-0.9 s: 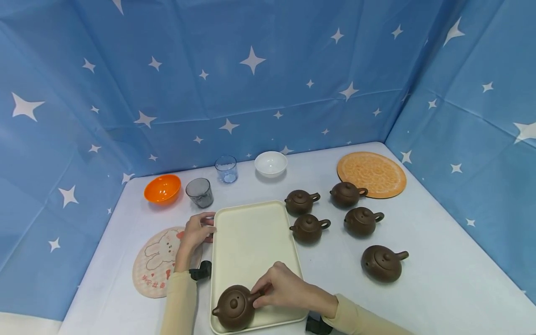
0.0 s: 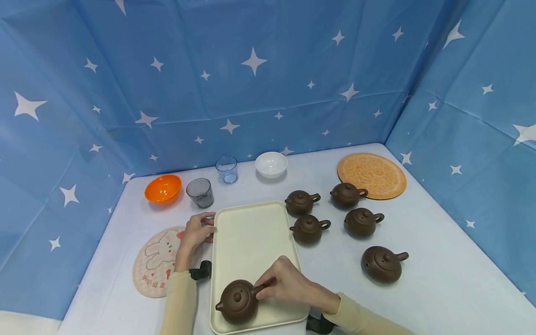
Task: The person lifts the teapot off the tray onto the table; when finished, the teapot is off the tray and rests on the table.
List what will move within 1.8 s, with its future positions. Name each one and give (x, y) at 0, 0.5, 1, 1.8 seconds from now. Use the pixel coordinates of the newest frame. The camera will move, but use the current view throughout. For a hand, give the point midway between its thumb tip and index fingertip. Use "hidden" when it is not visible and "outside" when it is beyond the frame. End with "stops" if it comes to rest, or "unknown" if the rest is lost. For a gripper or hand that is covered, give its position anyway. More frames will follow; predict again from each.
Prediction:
brown clay teapot with side handle: (239, 301) (272, 288) (314, 272) (320, 273)
right hand: (258, 295) (292, 279) (333, 267) (340, 269)

